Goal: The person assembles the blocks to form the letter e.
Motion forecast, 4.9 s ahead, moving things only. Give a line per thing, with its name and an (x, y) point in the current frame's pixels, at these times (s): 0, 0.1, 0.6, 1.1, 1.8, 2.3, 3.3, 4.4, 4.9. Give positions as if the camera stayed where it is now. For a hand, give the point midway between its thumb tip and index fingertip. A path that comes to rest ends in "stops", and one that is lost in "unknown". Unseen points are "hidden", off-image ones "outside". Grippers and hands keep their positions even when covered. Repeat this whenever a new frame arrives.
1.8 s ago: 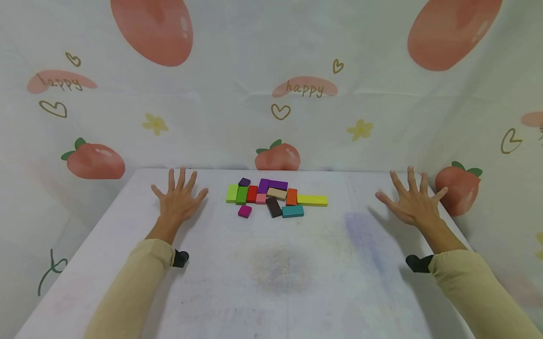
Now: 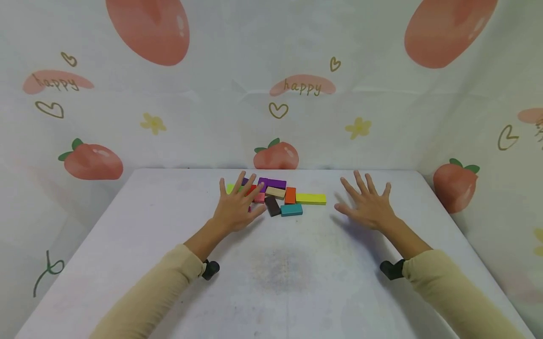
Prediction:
long yellow block: (311, 199) (311, 199) (311, 199) (309, 199) (319, 210) (324, 224) (330, 233) stops
teal block: (291, 209) (291, 209) (291, 209) (293, 210) (293, 217) (297, 223) (303, 234) stops
right hand: (338, 193) (334, 195) (319, 206) (313, 212) (325, 226) (334, 242) (336, 254) stops

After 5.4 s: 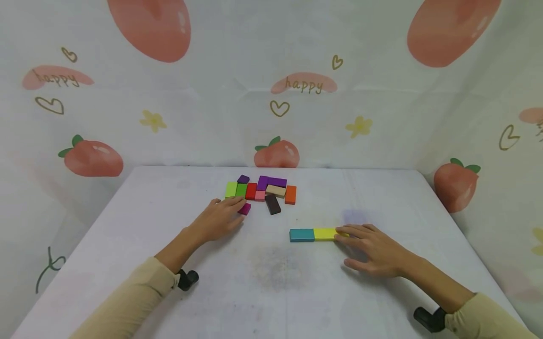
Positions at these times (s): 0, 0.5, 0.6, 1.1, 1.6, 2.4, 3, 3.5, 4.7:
small magenta block: (244, 209) (246, 211) (248, 213) (263, 225) (274, 232) (283, 234) stops
left hand: (241, 212) (242, 220) (244, 223) (259, 238) (269, 245) (279, 249) (281, 250) (282, 249) (285, 246)

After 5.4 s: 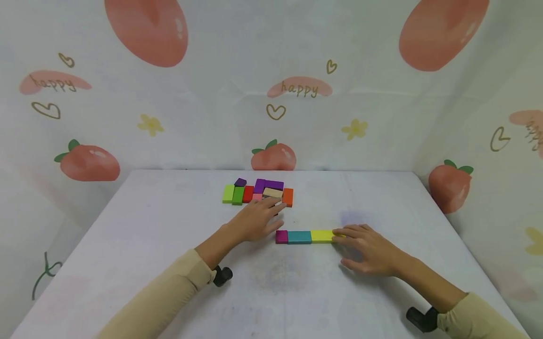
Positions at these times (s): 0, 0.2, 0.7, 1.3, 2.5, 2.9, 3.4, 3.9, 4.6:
orange block: (288, 197) (288, 197) (288, 197) (291, 197) (311, 207) (320, 211) (329, 215) (336, 218) hidden
left hand: (283, 216) (280, 208) (283, 201) (286, 203) (308, 216) (315, 220) (324, 223) (330, 225) unknown

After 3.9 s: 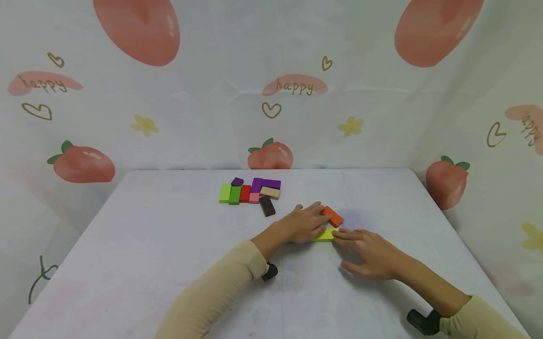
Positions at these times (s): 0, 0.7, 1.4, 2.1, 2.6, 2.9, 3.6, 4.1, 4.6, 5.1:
dark brown block: (267, 206) (267, 206) (267, 206) (267, 206) (267, 206) (265, 208) (278, 209) (291, 207) (303, 203) (311, 202)

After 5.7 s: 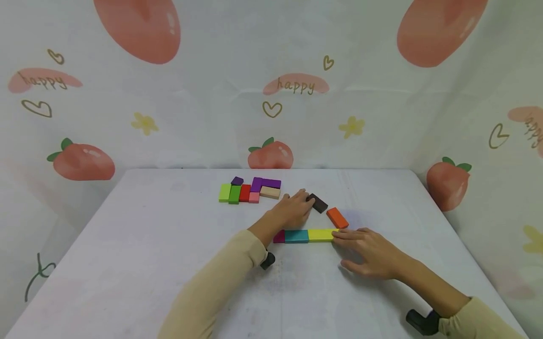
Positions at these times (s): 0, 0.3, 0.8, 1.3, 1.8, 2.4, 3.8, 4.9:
tan wooden block: (270, 192) (270, 192) (270, 192) (270, 192) (270, 192) hidden (284, 194) (296, 195)

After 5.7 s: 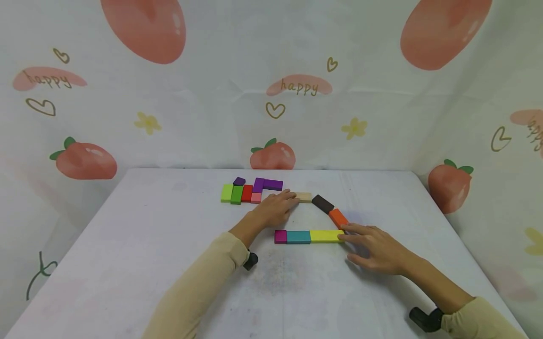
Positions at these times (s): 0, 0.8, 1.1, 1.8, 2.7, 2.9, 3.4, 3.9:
purple rectangular block: (273, 185) (273, 185) (276, 185) (277, 191) (280, 202) stops
left hand: (295, 207) (290, 200) (272, 189) (271, 197) (271, 209) (272, 210) (276, 211) (277, 211)

